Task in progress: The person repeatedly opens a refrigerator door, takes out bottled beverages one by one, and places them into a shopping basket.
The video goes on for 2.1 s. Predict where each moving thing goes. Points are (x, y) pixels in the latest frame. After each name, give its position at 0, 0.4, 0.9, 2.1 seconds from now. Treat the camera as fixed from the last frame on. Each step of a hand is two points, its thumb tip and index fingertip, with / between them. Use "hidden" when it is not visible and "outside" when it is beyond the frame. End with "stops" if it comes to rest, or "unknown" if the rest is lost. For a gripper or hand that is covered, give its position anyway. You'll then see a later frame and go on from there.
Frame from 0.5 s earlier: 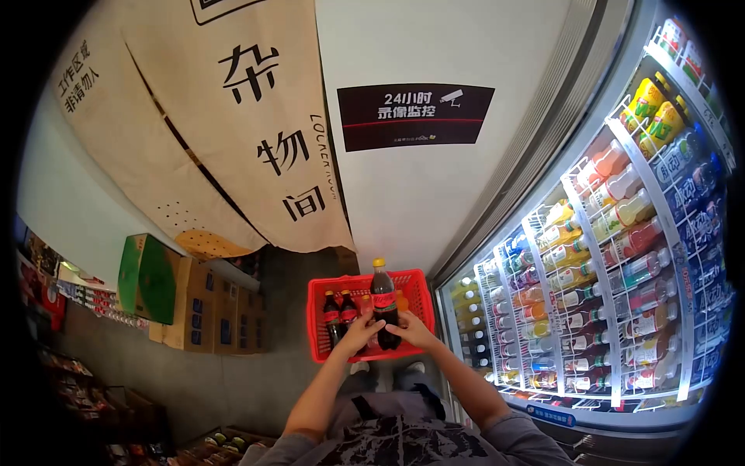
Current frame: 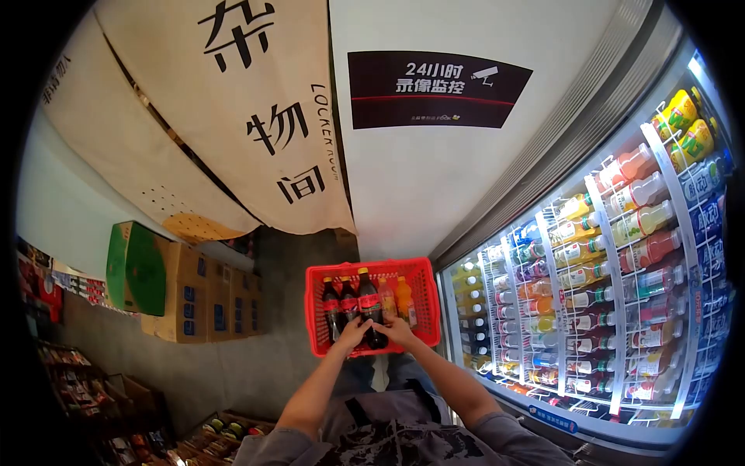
cola bottle with yellow cap and red label: (370, 310) (371, 309) (369, 306) (394, 352)
left hand: (371, 320)/(371, 317) (370, 319)/(365, 318) (371, 320)/(363, 319) (493, 321)/(503, 327)
right hand: (373, 325)/(376, 319) (372, 324)/(379, 321) (370, 322)/(378, 316) (524, 356)/(517, 341)

